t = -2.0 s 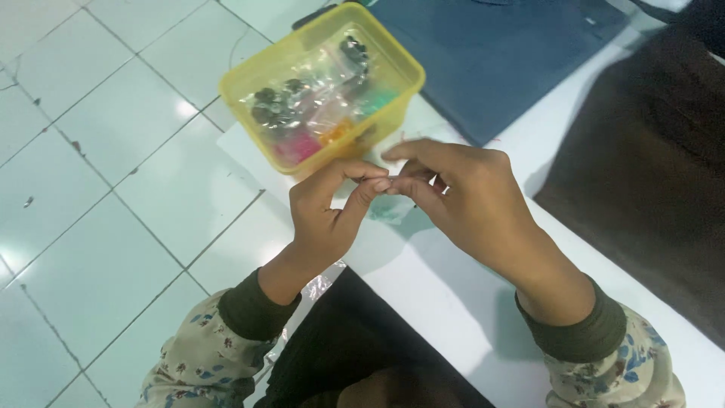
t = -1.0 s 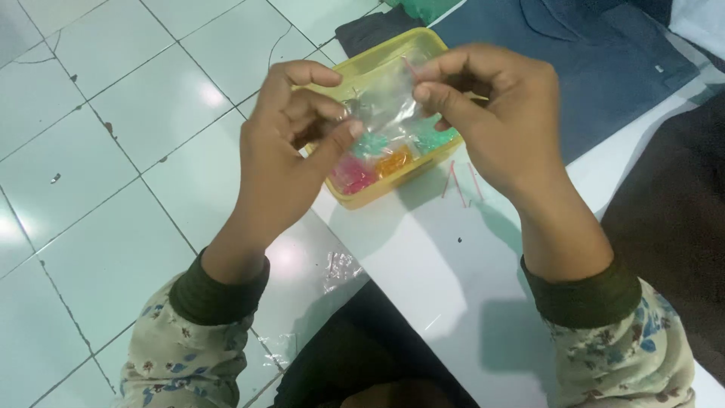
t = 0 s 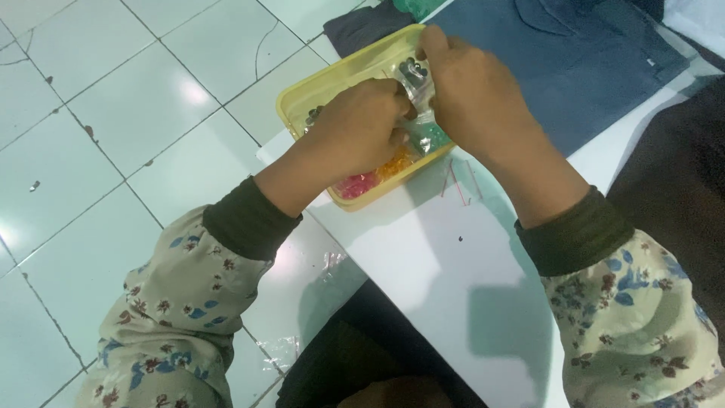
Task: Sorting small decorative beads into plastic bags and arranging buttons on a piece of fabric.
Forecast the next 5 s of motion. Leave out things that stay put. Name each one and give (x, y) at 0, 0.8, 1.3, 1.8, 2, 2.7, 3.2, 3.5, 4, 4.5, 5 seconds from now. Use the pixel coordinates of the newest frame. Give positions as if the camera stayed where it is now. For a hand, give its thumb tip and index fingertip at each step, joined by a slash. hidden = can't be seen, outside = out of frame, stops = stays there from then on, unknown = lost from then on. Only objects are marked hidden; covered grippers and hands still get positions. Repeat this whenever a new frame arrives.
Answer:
small zip bag of green beads: (421, 113) (454, 137) hidden hidden hidden hidden hidden hidden hidden hidden hidden
left hand: (404, 136)/(405, 119) (525, 207)/(544, 177) outside outside outside outside outside outside outside outside outside
right hand: (456, 90)/(431, 58) (581, 175)/(566, 169) outside outside outside outside outside outside outside outside outside

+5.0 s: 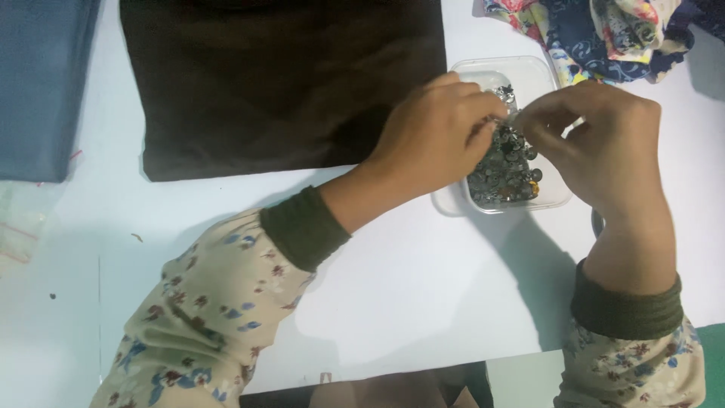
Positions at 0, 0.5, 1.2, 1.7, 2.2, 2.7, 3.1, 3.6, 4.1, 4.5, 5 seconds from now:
silver metal button: (501, 118) (328, 178) (291, 182) (279, 174) (278, 190) stops
silver metal button: (513, 120) (353, 181) (304, 176) (299, 179) (296, 189) stops
left hand: (483, 124)/(498, 120) (305, 188)/(306, 182) (252, 196)/(251, 192) (252, 188)/(250, 182) (435, 190)/(443, 202) (493, 154)/(506, 167) (471, 149)/(486, 166) (478, 153)/(491, 169) (480, 149)/(493, 165) (479, 150)/(491, 158) (518, 119)/(528, 115)
right hand: (529, 123)/(525, 123) (343, 192)/(345, 191) (287, 187)/(291, 184) (290, 191)/(292, 188) (518, 115)/(510, 102) (536, 140)/(531, 119) (539, 162)/(525, 155) (521, 163)/(522, 151) (535, 176)/(518, 169) (539, 165)/(524, 165) (538, 127)/(551, 116)

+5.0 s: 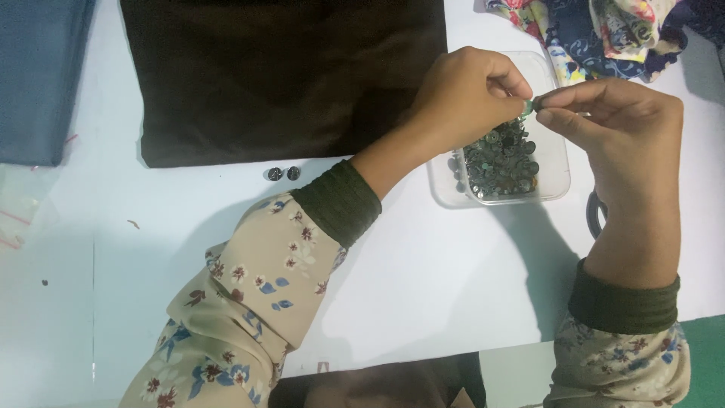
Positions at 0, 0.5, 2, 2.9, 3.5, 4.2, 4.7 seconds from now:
silver metal button: (527, 105) (518, 110) (503, 110) (332, 193) (284, 191) (269, 181) (274, 183)
silver metal button: (538, 103) (535, 112) (535, 116) (341, 186) (297, 187) stops
left hand: (516, 105)/(526, 100) (496, 108)/(515, 112) (493, 112)/(505, 103) (315, 199)/(313, 185) (259, 199)/(257, 193) (250, 192)/(244, 180) (332, 216)/(335, 208)
right hand: (536, 112)/(549, 101) (539, 120)/(542, 101) (546, 114)/(538, 113) (334, 185)/(328, 193) (288, 196)/(285, 183) (291, 194)/(285, 185) (390, 148)/(382, 134)

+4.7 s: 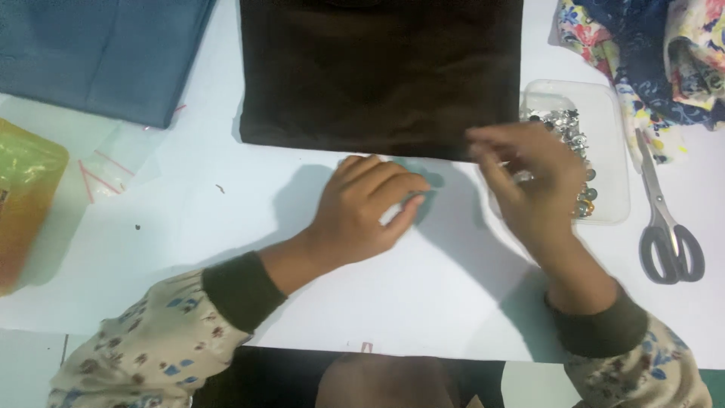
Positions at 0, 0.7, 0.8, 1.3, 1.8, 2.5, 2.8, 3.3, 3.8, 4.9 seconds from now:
silver metal button: hidden hidden hidden hidden hidden (567, 128) (512, 129) (355, 167) (356, 177) hidden
silver metal button: hidden hidden hidden hidden hidden (580, 125) (581, 119) (379, 182) (379, 180) hidden
left hand: (420, 196)/(425, 189) (556, 128)/(573, 135) (547, 137)/(574, 135) (539, 133)/(548, 138) (562, 142)/(550, 138) (560, 123)/(561, 126) (502, 125)/(507, 132) (346, 170)/(350, 165) (346, 187)/(349, 171) (385, 175)/(387, 160)
right hand: (477, 145)/(475, 131) (606, 143)/(597, 129) (611, 142)/(596, 126) (567, 145)/(571, 130) (574, 138)/(577, 135) (603, 124)/(597, 122) (592, 112)/(594, 121) (379, 178)/(384, 177) (379, 176)/(381, 175) (464, 139)/(474, 137)

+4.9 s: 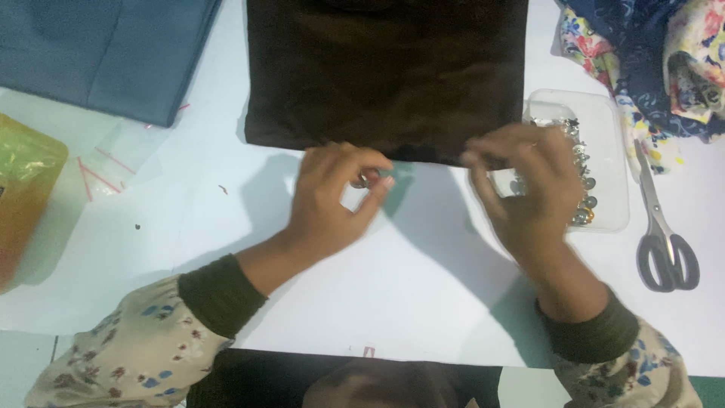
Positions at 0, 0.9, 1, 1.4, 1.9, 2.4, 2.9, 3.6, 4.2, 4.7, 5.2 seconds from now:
silver metal button: hidden hidden hidden hidden hidden hidden (564, 121) (356, 188) stops
silver metal button: hidden hidden hidden hidden hidden hidden (591, 131) (381, 195) (374, 194) stops
left hand: (387, 181)/(390, 167) (533, 144)/(538, 155) (545, 142)/(548, 153) (553, 144)/(557, 157) (530, 138)/(543, 154) (560, 132)/(564, 139) (550, 122)/(561, 127) (353, 196)/(355, 184) (349, 198)/(357, 180) (348, 200)/(353, 187) (346, 198)/(347, 190)
right hand: (466, 148)/(477, 147) (590, 142)/(584, 138) (605, 141)/(595, 137) (605, 162)/(598, 149) (589, 155)/(592, 154) (574, 152)/(578, 150) (612, 124)/(610, 132) (386, 195)/(386, 193) (379, 192)/(381, 189) stops

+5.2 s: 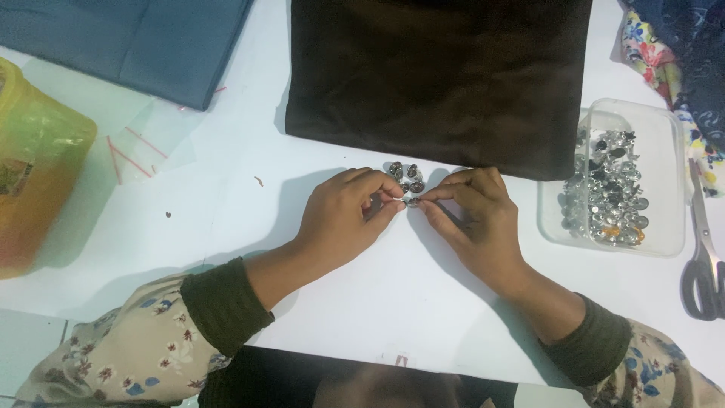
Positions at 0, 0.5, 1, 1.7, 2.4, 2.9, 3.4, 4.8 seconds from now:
empty clear zip bag with red strip: (130, 156) (130, 156) (130, 156) (147, 157) (133, 171) (145, 176) (339, 162) (377, 191)
left hand: (392, 205)/(395, 197) (365, 170)/(356, 159) (124, 216)/(106, 215) (122, 195)/(90, 134) (87, 186)/(90, 182) (68, 189)/(88, 186) (291, 164)/(307, 160) (372, 206)/(355, 200)
right hand: (423, 199)/(428, 197) (474, 186)/(470, 190) (285, 307)/(287, 298) (150, 187)/(134, 149) (131, 174)/(122, 173) (125, 188)/(107, 179) (340, 156)/(333, 162) (385, 197)/(381, 191)

